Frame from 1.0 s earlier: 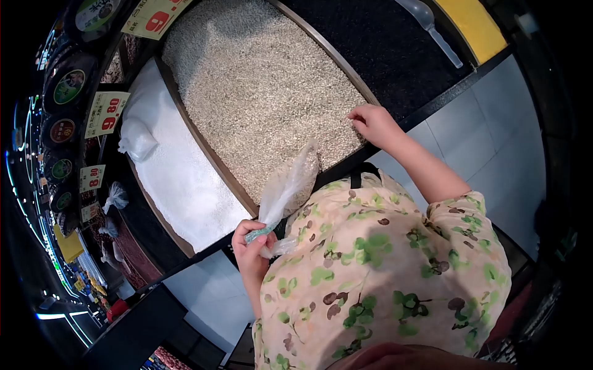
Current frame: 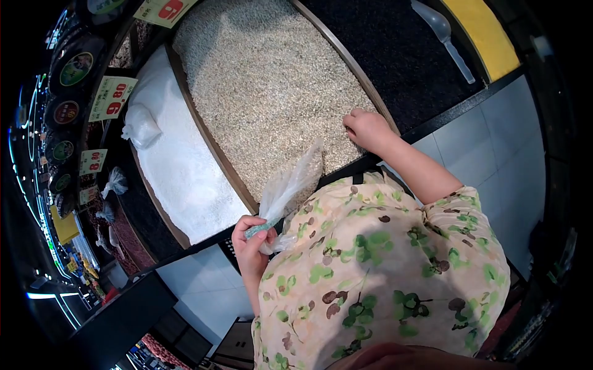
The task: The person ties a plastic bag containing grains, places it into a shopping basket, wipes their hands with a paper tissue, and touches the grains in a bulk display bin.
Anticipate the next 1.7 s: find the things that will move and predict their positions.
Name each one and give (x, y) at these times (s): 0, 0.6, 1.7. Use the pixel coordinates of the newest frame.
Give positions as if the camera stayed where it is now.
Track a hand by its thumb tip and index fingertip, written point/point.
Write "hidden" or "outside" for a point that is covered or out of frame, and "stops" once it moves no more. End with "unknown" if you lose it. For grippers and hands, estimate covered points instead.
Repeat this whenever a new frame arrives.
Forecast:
left hand: (264, 232)/(261, 224) (262, 229)/(259, 221) (260, 218)/(258, 211)
right hand: (350, 131)/(351, 126) (347, 126)/(346, 122) (359, 119)/(348, 113)

